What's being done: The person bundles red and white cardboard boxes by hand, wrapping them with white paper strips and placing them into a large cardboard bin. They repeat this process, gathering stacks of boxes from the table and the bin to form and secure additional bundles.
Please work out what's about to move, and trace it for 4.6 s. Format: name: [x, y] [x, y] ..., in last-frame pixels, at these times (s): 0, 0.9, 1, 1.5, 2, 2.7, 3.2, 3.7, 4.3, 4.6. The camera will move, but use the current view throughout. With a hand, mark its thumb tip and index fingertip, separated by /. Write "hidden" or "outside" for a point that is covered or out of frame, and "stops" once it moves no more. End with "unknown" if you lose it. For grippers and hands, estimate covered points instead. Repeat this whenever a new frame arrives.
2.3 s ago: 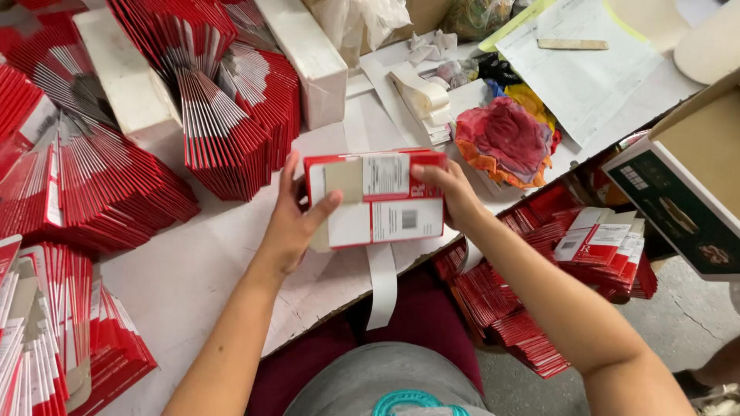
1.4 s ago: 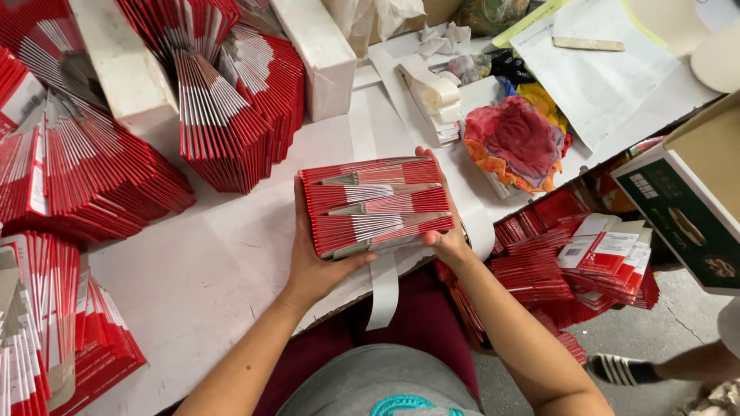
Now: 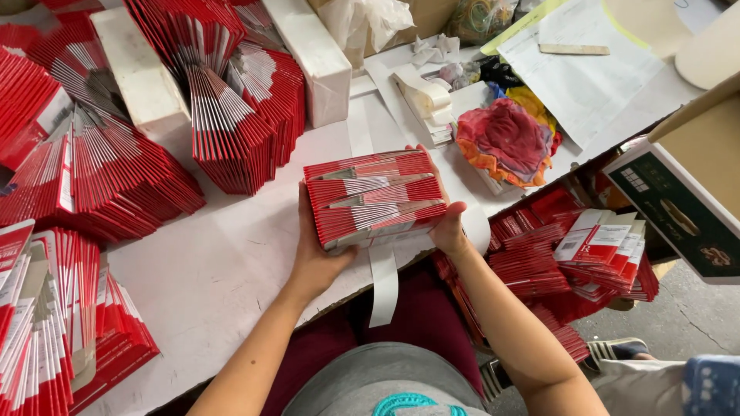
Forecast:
thick stack of flat red and white boxes: [376, 199] [377, 169] [375, 167] [369, 166] [372, 160] [368, 161] [372, 160] [370, 156] [368, 153] [364, 159]
white paper strip: [383, 266] [383, 266] [383, 266] [383, 266] [383, 266] [383, 266] [383, 266] [372, 210] [368, 174] [363, 151]
left hand: [356, 249]/[301, 182] [362, 189]/[337, 153] [356, 174]/[331, 156] [355, 175]/[317, 138] [365, 124]/[364, 113] [362, 129]/[361, 116] [364, 132]/[363, 120] [361, 129]/[360, 119] [365, 129]/[362, 116] [346, 145]/[360, 114]
right hand: [467, 206]/[422, 154] [424, 102]/[417, 118] [414, 104]/[402, 135] [397, 105]/[394, 145] [393, 100]/[393, 141] [390, 105]/[385, 139] [392, 101]/[405, 142] [394, 257]/[372, 235] [385, 192]/[377, 177] [385, 177]/[386, 161]

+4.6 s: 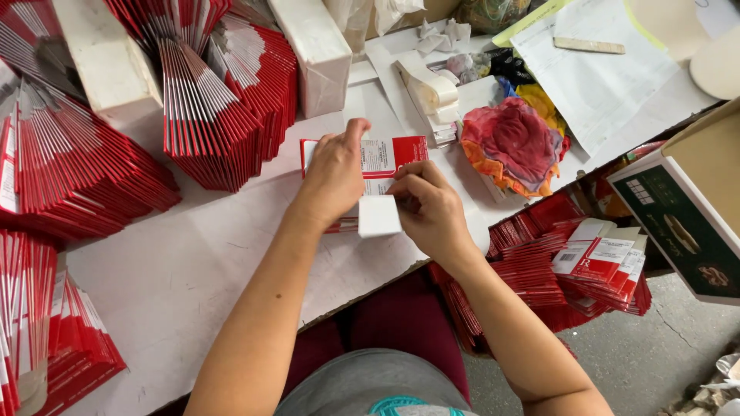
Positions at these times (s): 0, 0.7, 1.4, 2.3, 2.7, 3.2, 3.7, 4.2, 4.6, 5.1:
thick stack of flat red and white boxes: [367, 179] [374, 185] [367, 184] [367, 187] [370, 188] [369, 185] [374, 185] [368, 186] [372, 193] [374, 184]
white paper strip: [379, 215] [377, 186] [383, 189] [363, 192] [356, 187] [357, 184] [362, 186] [361, 184] stops
left hand: [348, 164]/[364, 129] [379, 160]/[360, 154] [375, 158]/[365, 146] [370, 153]/[348, 153] [373, 147]/[357, 113] [376, 147]/[368, 144] [381, 147]/[383, 143] [376, 149]/[366, 139] [378, 159]/[353, 124] [379, 145]/[372, 133]
right hand: [391, 207]/[393, 192] [417, 131]/[414, 104] [369, 137]/[357, 120] [363, 131]/[355, 95] [357, 125]/[364, 71] [355, 112]/[377, 50] [359, 107]/[377, 53] [360, 105]/[375, 50] [377, 117]/[391, 55] [387, 128]/[393, 109]

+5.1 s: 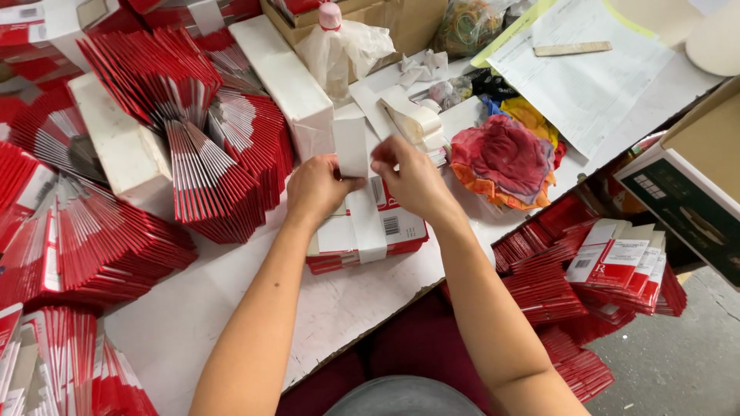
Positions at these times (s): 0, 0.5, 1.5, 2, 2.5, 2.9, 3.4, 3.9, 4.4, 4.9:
thick stack of flat red and white boxes: [365, 222] [358, 236] [355, 232] [354, 230] [353, 228] [354, 227] [355, 228] [354, 229] [352, 230] [353, 223]
white paper strip: [364, 210] [358, 224] [360, 223] [358, 227] [356, 222] [357, 221] [356, 219] [356, 223] [353, 223] [358, 218]
left hand: [365, 184]/[358, 173] [357, 192]/[348, 184] [365, 266]/[363, 229] [363, 275]/[363, 238] [364, 272]/[364, 238] [365, 271]/[365, 237] [367, 271]/[365, 237] [367, 270]/[365, 235] [367, 271]/[364, 238] [357, 267]/[365, 233]
right hand: [369, 168]/[374, 149] [365, 187]/[375, 184] [368, 189]/[376, 185] [439, 179]/[427, 170] [424, 158]/[419, 137] [421, 155]/[423, 129] [407, 146]/[408, 128] [401, 142]/[400, 121] [410, 126]/[413, 116] [433, 137]/[433, 130]

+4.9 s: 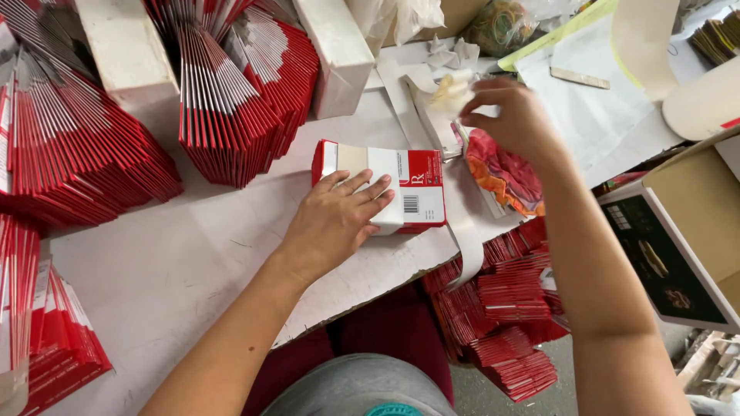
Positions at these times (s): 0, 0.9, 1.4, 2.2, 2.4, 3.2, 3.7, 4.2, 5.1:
thick stack of flat red and white boxes: [379, 187] [373, 183] [378, 185] [376, 200] [385, 245] [370, 263] [396, 243] [371, 258] [357, 267]
white paper strip: [385, 183] [382, 174] [384, 178] [378, 200] [390, 238] [374, 258] [357, 253] [328, 271] [362, 260]
short piece of tape: [456, 122] [389, 227] [389, 221] hidden hidden hidden hidden hidden hidden
left hand: [375, 232]/[389, 199] [372, 218]/[381, 169] [360, 211]/[387, 168] [357, 206]/[304, 152] [369, 291]/[293, 203] [350, 338]/[296, 216] [379, 298]/[355, 209] [378, 302]/[332, 219] [316, 360]/[275, 219]
right hand: [464, 120]/[466, 114] [388, 215]/[395, 203] [389, 229]/[394, 216] [412, 213]/[420, 192] [417, 271]/[442, 200] [400, 293]/[420, 206] [405, 307]/[411, 157] [377, 318]/[344, 180] [417, 342]/[419, 186]

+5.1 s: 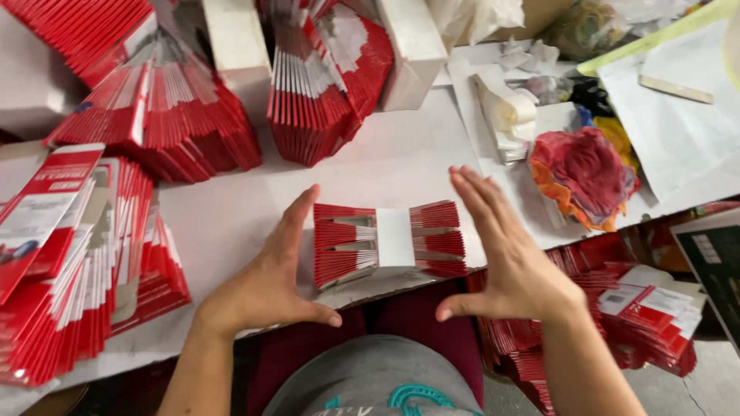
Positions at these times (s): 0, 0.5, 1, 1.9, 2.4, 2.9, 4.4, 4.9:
thick stack of flat red and white boxes: [388, 243] [381, 234] [388, 236] [391, 201] [356, 233] [340, 232] outside outside
white paper strip: [394, 237] [358, 250] [325, 261] [346, 251] [359, 245] [335, 228] outside outside
left hand: [339, 324]/[321, 189] [348, 294]/[329, 203] [379, 309]/[306, 193] [386, 266]/[337, 205] [358, 273]/[345, 185] [312, 304]/[249, 179] outside outside
right hand: [436, 324]/[460, 174] [349, 314]/[344, 181] [409, 287]/[446, 190] [272, 274]/[268, 135] [386, 283]/[379, 183] [389, 280]/[408, 176] [355, 149]/[351, 146] [357, 162]/[355, 159]

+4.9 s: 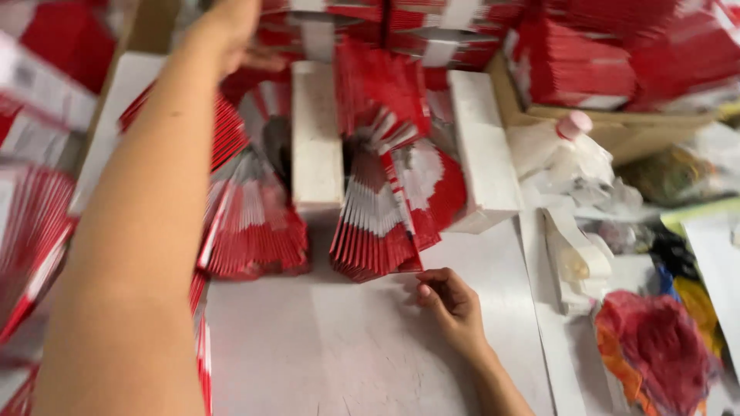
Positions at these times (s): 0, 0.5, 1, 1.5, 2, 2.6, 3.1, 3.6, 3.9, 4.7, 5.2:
fanned stack of flat red and white boxes: hidden outside outside outside outside outside [309, 402] [366, 350] [362, 334] [331, 336] [326, 351]
left hand: outside/[284, 1] [213, 110]/[213, 83] outside outside outside outside outside outside/[268, 364] [355, 414]/[272, 339] outside/[236, 342] [317, 403]/[241, 336]

